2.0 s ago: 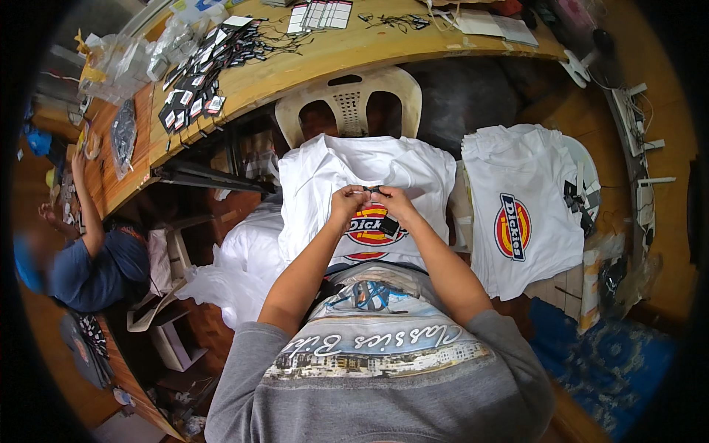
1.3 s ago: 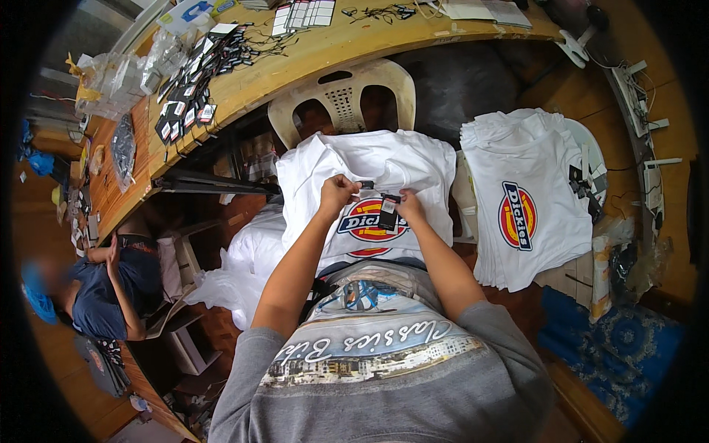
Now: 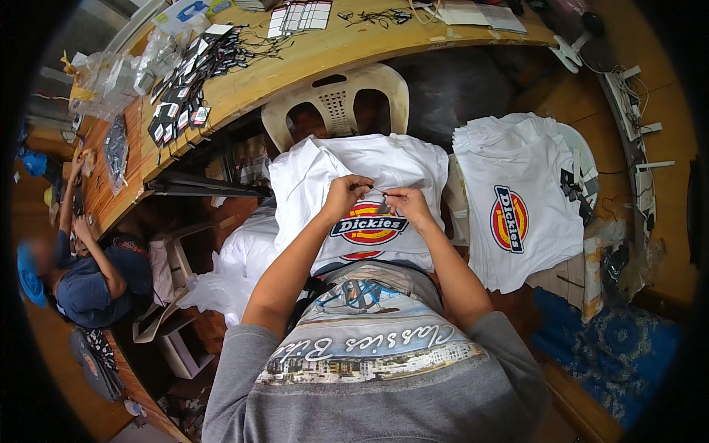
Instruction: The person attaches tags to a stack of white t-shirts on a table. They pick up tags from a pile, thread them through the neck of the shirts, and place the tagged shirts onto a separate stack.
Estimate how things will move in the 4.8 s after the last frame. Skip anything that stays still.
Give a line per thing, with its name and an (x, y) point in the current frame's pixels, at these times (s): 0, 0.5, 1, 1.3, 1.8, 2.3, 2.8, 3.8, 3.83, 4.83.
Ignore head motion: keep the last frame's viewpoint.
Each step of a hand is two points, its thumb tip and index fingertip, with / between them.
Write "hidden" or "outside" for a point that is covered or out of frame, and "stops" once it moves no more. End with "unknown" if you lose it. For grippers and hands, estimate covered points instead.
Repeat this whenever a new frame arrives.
white Dickies t-shirt: (360, 204) (360, 203) (360, 203) (361, 203) (362, 203) (380, 195) (491, 200) (519, 193) stops
black hang tag with string: (390, 206) (387, 197) (394, 204) (389, 199) (381, 196) (385, 176) (468, 169) (579, 166) stops
left hand: (366, 189)/(370, 184) (371, 190)/(370, 184) (378, 191)/(375, 181) (379, 188)/(375, 170) (315, 257)/(317, 249) (285, 233)/(277, 213) (442, 25)/(450, 23) (309, 213)/(311, 207) (301, 215)/(303, 209) (207, 102)/(203, 92)
right hand: (389, 200)/(385, 196) (388, 194)/(386, 190) (389, 194)/(386, 190) (386, 192)/(384, 188) (435, 242)/(441, 240) (466, 243)/(468, 241) (632, 246)/(631, 238) (433, 214)/(434, 209) (415, 203)/(415, 198) (218, 138)/(224, 138)

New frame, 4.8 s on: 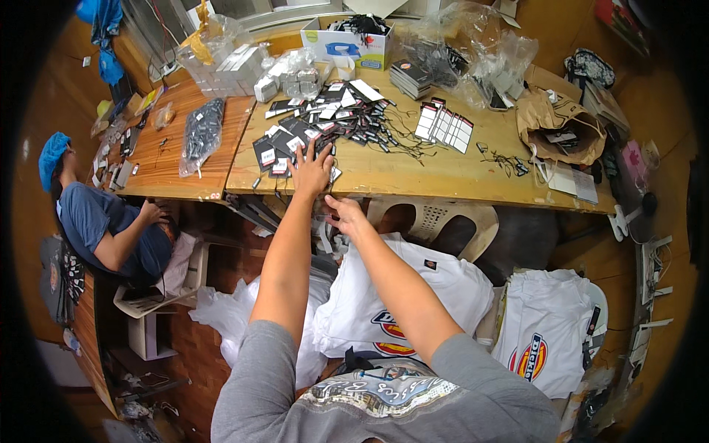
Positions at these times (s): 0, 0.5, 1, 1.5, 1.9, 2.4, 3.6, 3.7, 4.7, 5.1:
white Dickies t-shirt: (404, 301) (404, 301) (404, 301) (413, 302) (413, 302) (416, 304) (414, 310) stops
black hang tag with string: hidden (404, 231) (459, 304) (430, 339) (436, 335) (438, 335) (433, 338) stops
left hand: (331, 157)/(329, 144) (332, 156)/(326, 148) (414, 252)/(413, 220) (422, 267)/(416, 268) (424, 263)/(421, 266) (420, 284)/(417, 292) (417, 303)/(413, 306) (415, 302)/(411, 306) (415, 296)/(413, 302) (413, 294)/(411, 301)
right hand: (326, 198)/(328, 199) (396, 209)/(396, 211) (485, 302)/(479, 299) (452, 291)/(452, 289) (452, 288)/(452, 286) (441, 294)/(444, 293) (421, 303)/(421, 300) (418, 306)/(419, 303) (429, 306)/(431, 304) (419, 309)/(421, 305)

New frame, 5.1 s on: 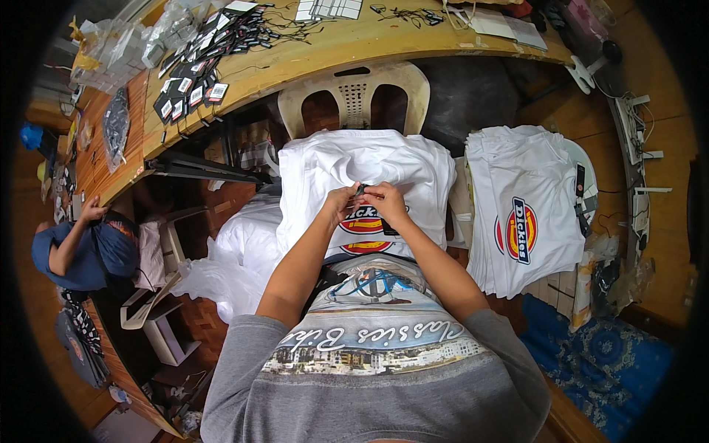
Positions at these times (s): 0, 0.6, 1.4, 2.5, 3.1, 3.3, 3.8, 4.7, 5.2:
left hand: (358, 183)/(359, 191) (356, 194)/(359, 190) stops
right hand: (368, 196)/(369, 192) (375, 189)/(374, 185) (385, 184)/(383, 183) (388, 191)/(384, 189) (376, 193)/(376, 190) (371, 194)/(372, 192) (367, 195)/(369, 195) (382, 193)/(381, 193) (375, 193)/(376, 193)

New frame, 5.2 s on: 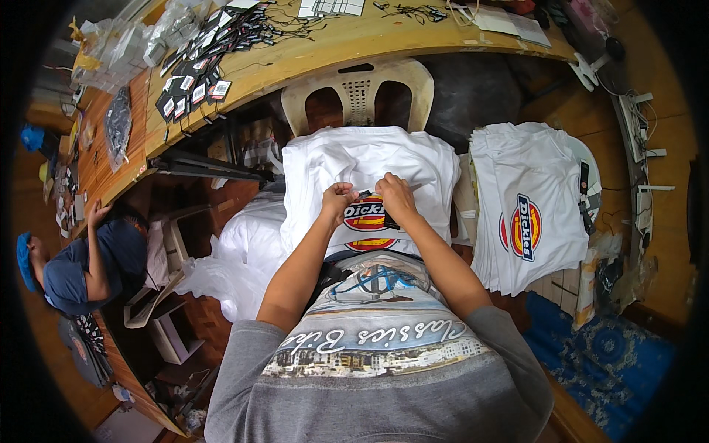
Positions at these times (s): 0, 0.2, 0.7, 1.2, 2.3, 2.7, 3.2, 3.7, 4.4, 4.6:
left hand: (357, 194)/(351, 187) (357, 193)/(352, 186) (357, 193)/(352, 184) (356, 193)/(353, 183) (358, 194)/(361, 204) (362, 194)/(357, 198) (363, 196)/(362, 195) (358, 190)/(350, 192) (348, 217)/(345, 213) (352, 217)/(349, 215)
right hand: (380, 190)/(381, 190) (378, 192)/(379, 191) (371, 195)/(373, 193) (366, 193)/(367, 193) (364, 202)/(369, 198) (369, 197)/(372, 198) (370, 196)/(370, 194) (367, 191)/(367, 190) (388, 202)/(387, 196) (401, 211)/(397, 206)

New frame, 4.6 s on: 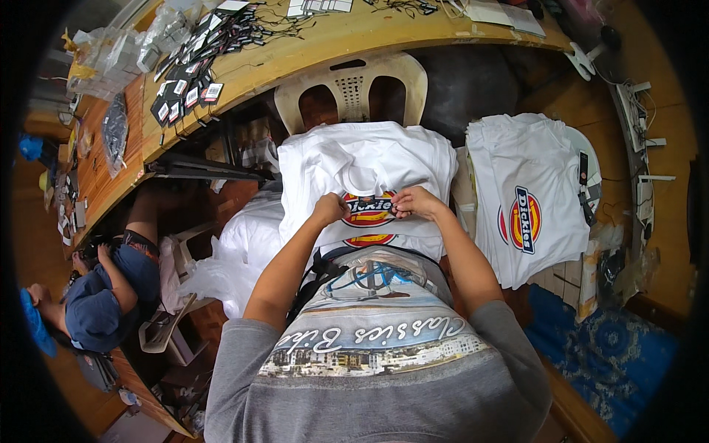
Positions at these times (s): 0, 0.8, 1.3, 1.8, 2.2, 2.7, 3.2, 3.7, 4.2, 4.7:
white Dickies t-shirt: (367, 192) (366, 191) (366, 190) (371, 189) (376, 188) (367, 189) (377, 188) (549, 177) (586, 199) (532, 191)
black hang tag with string: (398, 208) (389, 203) (383, 203) (382, 205) (380, 209) (384, 209) (388, 214) hidden hidden hidden
left hand: (349, 214)/(346, 212) (375, 191)/(370, 190) (376, 189)/(370, 185) (374, 202)/(382, 171) (370, 205)/(373, 173) (307, 237)/(289, 226) (276, 231)/(272, 232) outside (542, 114)/(540, 116) (256, 64)/(257, 54)
right hand: (398, 206)/(394, 201) (386, 201)/(388, 194) (384, 197)/(388, 192) (378, 202)/(385, 196) (379, 205)/(382, 200) (436, 225)/(442, 224) (458, 221)/(456, 223) (635, 248)/(637, 241) (596, 306)/(596, 301) (471, 203)/(471, 194)

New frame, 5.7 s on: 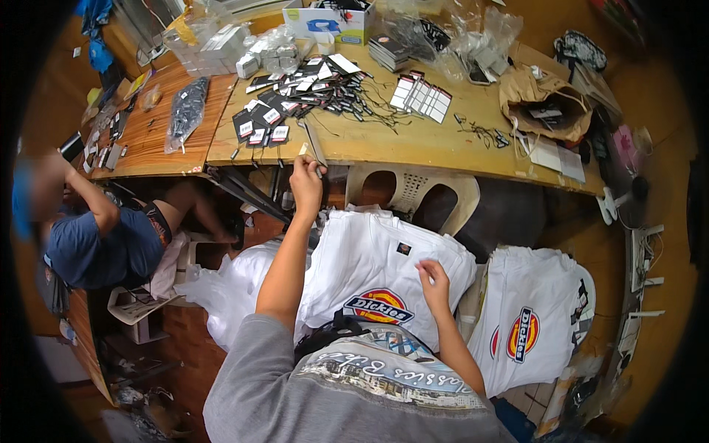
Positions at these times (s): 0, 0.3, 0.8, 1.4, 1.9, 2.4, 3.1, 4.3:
black hang tag with string: (312, 144) (349, 170) (385, 280) (423, 298) (419, 298) (410, 304) (422, 298) (421, 302)
left hand: (313, 163)/(314, 164) (369, 188)/(368, 190) (382, 268)/(381, 265) (397, 249)/(395, 252) (396, 251)/(396, 252) (391, 261)/(390, 270) (394, 267)/(393, 273) (388, 273)/(385, 279)
right hand: (421, 269)/(422, 264) (385, 236)/(400, 212) (423, 306)/(421, 308) (465, 286)/(465, 286) (439, 297)/(436, 296) (414, 274)/(415, 274) (400, 275)/(400, 273) (394, 281)/(395, 279)

